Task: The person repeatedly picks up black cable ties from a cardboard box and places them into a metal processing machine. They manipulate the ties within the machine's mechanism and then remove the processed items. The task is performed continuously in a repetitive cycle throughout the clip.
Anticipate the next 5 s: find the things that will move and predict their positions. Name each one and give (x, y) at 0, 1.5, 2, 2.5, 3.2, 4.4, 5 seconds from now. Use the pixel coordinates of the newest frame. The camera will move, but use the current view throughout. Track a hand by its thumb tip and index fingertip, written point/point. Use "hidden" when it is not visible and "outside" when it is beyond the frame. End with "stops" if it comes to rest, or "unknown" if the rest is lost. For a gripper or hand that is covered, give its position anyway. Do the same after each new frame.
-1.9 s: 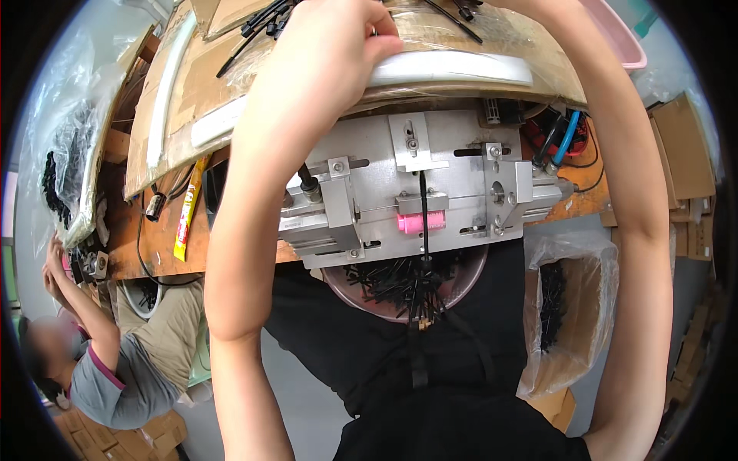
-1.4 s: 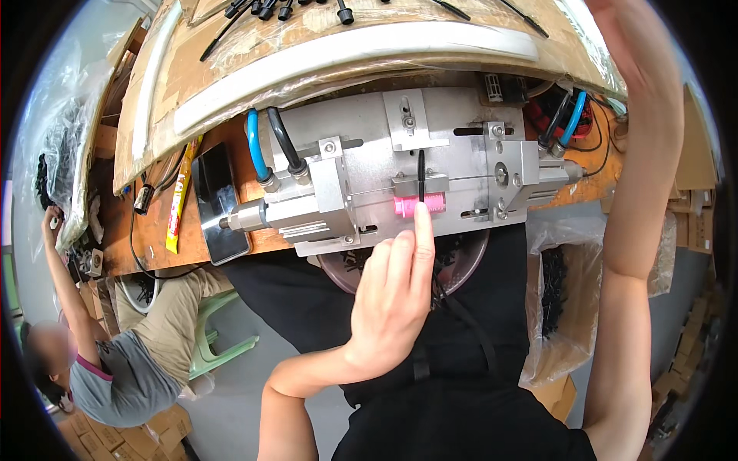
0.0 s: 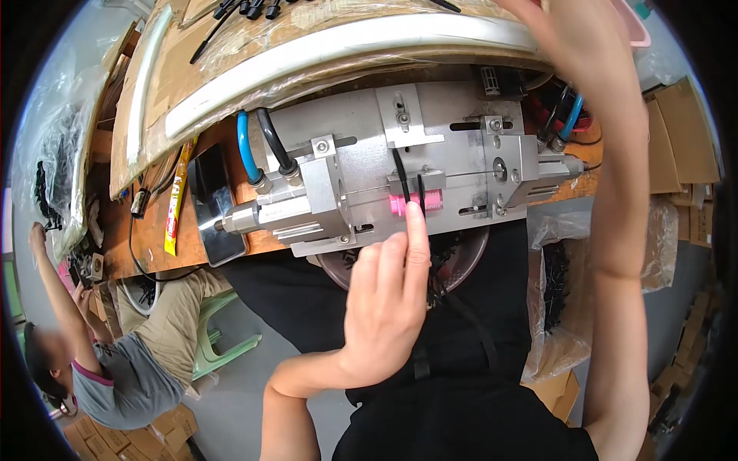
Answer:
black cable tie: hidden hidden (578, 63) (420, 196) hidden hidden hidden
black cable tie: hidden outside outside (371, 11) (423, 176) hidden hidden
black cable tie: hidden hidden hidden hidden hidden outside (377, 148)
left hand: (403, 261)/(413, 202) (400, 272)/(417, 210) (410, 260)/(424, 190) (371, 17)/(384, 11) (413, 262)/(429, 202) outside (379, 242)/(394, 183)
right hand: (512, 10)/outside outside (559, 173)/(573, 115) (420, 254)/(423, 202) (491, 234)/(505, 176) outside unknown

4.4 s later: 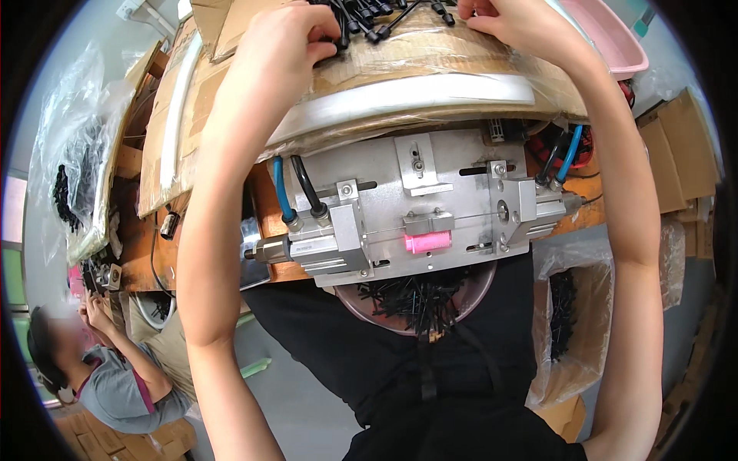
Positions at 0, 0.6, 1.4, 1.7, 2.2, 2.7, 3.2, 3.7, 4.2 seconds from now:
black cable tie: (341, 29) (392, 197) hidden hidden hidden hidden hidden hidden hidden
black cable tie: hidden hidden (499, 248) (435, 237) (427, 241) hidden hidden hidden hidden
black cable tie: hidden hidden hidden hidden hidden (378, 198) (431, 213) hidden hidden
black cable tie: hidden hidden hidden hidden hidden hidden (602, 109) (435, 235) (431, 247)
left hand: (325, 42)/(327, 31) (393, 279)/(407, 230) (406, 273)/(426, 210) (339, 56)/(328, 39) (213, 11)/outside (381, 279)/(386, 227) (424, 289)/(436, 232) (411, 307)/(417, 248) (367, 32)/(366, 7)
right hand: (474, 25)/(474, 19) (620, 8)/(587, 9) (502, 257)/(520, 200) (435, 293)/(437, 248) (477, 138)/(477, 102) (525, 27)/(510, 17) (585, 192)/(587, 159) (439, 288)/(437, 242) (476, 101)/(475, 71)

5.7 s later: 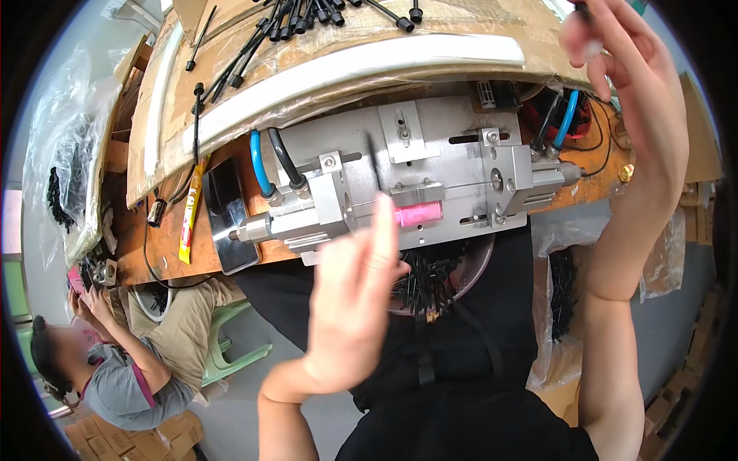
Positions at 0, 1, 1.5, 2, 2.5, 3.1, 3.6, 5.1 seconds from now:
black cable tie: (375, 165) (425, 228) hidden hidden hidden hidden hidden hidden
black cable tie: (582, 12) (435, 210) (424, 207) hidden hidden hidden hidden hidden
black cable tie: hidden hidden hidden (339, 15) (411, 188) (426, 204) hidden hidden
black cable tie: hidden hidden (416, 4) outside (580, 10) (463, 204) (424, 205) hidden
black cable tie: hidden hidden (386, 10) (386, 10) (386, 10) (386, 10) (386, 10) (424, 206)
left hand: (378, 260)/(391, 188) (384, 276)/(381, 213) (349, 152)/(359, 82) (335, 42)/(334, 22) (404, 270)/(413, 210) (382, 167)/(395, 97) (346, 15)/(329, 3) (364, 41)/(359, 22)
right hand: (583, 16)/outside (433, 266)/(436, 216) (456, 214)/(450, 163) outside (602, 31)/(575, 1) (456, 261)/(462, 211) (426, 268)/(423, 214) (435, 259)/(426, 213)

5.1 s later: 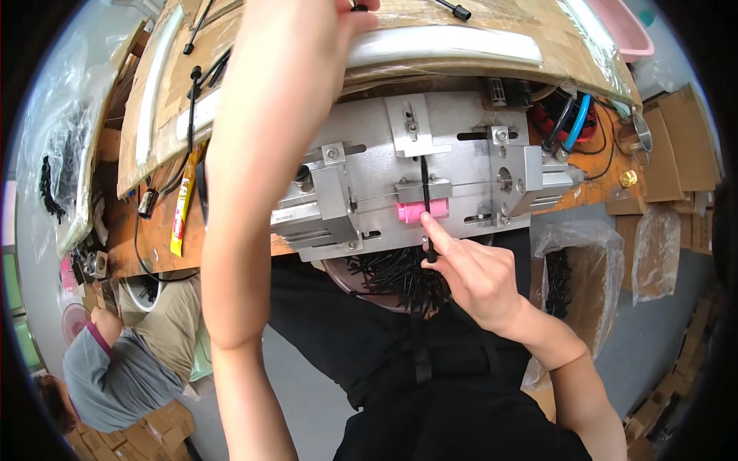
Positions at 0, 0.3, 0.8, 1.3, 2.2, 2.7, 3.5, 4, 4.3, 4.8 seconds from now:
black cable tie: (359, 7) (416, 173) (421, 181) hidden hidden hidden hidden hidden hidden hidden
black cable tie: (452, 7) (477, 16) (524, 40) (422, 199) hidden hidden hidden hidden hidden hidden
black cable tie: hidden hidden hidden (311, 13) (426, 194) hidden hidden hidden hidden hidden
black cable tie: hidden hidden hidden hidden hidden (485, 246) (436, 206) hidden hidden hidden
black cable tie: hidden hidden hidden hidden (386, 18) (386, 18) (417, 178) (425, 179) hidden hidden
black cable tie: hidden hidden hidden hidden hidden hidden hidden (558, 55) (441, 206) (424, 189)
left hand: (373, 30)/(368, 10) (401, 264)/(418, 198) (407, 257)/(422, 196) (313, 24)/(317, 5) (410, 272)/(425, 218) (427, 203)/(438, 134) (417, 270)/(424, 207) (415, 257)/(432, 192) (333, 18)/outside (319, 8)/outside
right hand: (435, 257)/(428, 210) (474, 45)/(470, 10) (514, 142)/(509, 95) (426, 258)/(425, 213) outside (481, 251)/(488, 203) (531, 32)/(526, 9) (565, 145)/(564, 103) (448, 264)/(449, 228) (444, 247)/(436, 203)

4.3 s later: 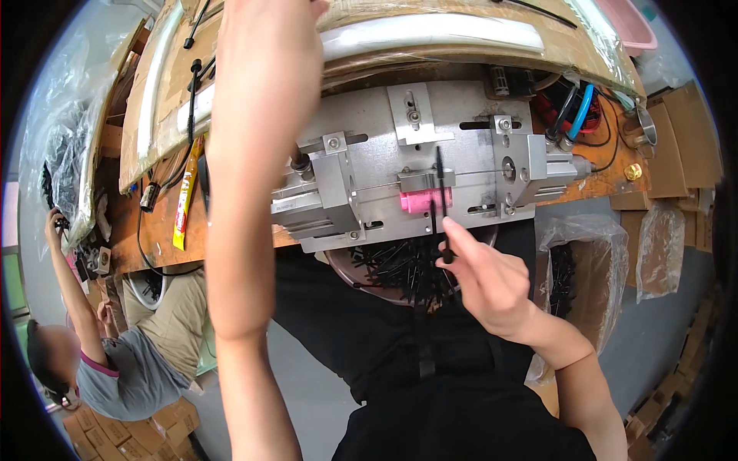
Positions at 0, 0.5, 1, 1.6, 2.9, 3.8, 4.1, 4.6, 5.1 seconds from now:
black cable tie: (442, 196) (424, 179) (424, 191) hidden hidden hidden hidden hidden hidden
black cable tie: hidden outside (331, 7) (427, 171) hidden hidden hidden hidden hidden
black cable tie: hidden (529, 16) outside (618, 26) hidden hidden hidden hidden hidden
black cable tie: hidden hidden hidden hidden outside (429, 179) hidden hidden hidden
black cable tie: hidden hidden hidden (323, 2) (323, 2) (342, 9) (426, 174) (419, 186) hidden
bunch of black cable ties: hidden hidden hidden (252, 26) (252, 26) (252, 26) (252, 26) (252, 26) (284, 33)
left hand: (329, 9)/outside (315, 1)/outside (330, 74)/(332, 49) (417, 253)/(432, 193) (416, 254)/(427, 192) (368, 121)/(376, 41) (421, 259)/(429, 195) (375, 236)/(388, 162) (235, 49)/(238, 36)
right hand: (450, 256)/(450, 218) (445, 238)/(436, 193) outside (635, 93)/(616, 40) outside (430, 253)/(433, 201) (474, 237)/(490, 188) (452, 162)/(437, 114) (324, 10)/(326, 4)

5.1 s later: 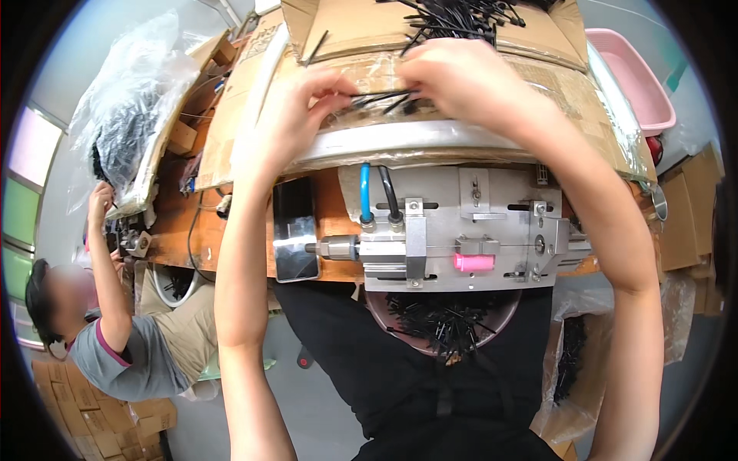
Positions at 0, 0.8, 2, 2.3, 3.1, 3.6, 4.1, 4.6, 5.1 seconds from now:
bunch of black cable ties: (383, 99) (482, 95) stops
black cable tie: (316, 47) (316, 47) (325, 55) (330, 62) (465, 239) (474, 239) hidden hidden hidden
black cable tie: hidden (633, 89) (475, 254) (477, 260) hidden hidden hidden hidden hidden
black cable tie: hidden hidden hidden hidden hidden (610, 147) (474, 255) hidden hidden
black cable tie: hidden hidden hidden hidden hidden hidden hidden (463, 91) (392, 100)
black cable tie: hidden hidden hidden hidden hidden hidden hidden (550, 72) (504, 71)
left hand: (339, 100)/(344, 90) (385, 240)/(404, 194) (303, 71)/(311, 61) (306, 90)/(316, 79) (448, 306)/(457, 260) (457, 305)/(474, 258) (447, 318)/(455, 267) (440, 92)/(450, 88) (355, 149)/(382, 119)
right hand: (419, 88)/(421, 83) (618, 87)/(603, 80) (460, 300)/(475, 269) (490, 286)/(491, 248) (511, 27)/(511, 20) (594, 209)/(597, 176) (469, 304)/(476, 263) (559, 123)/(555, 109) (541, 56)/(528, 49)

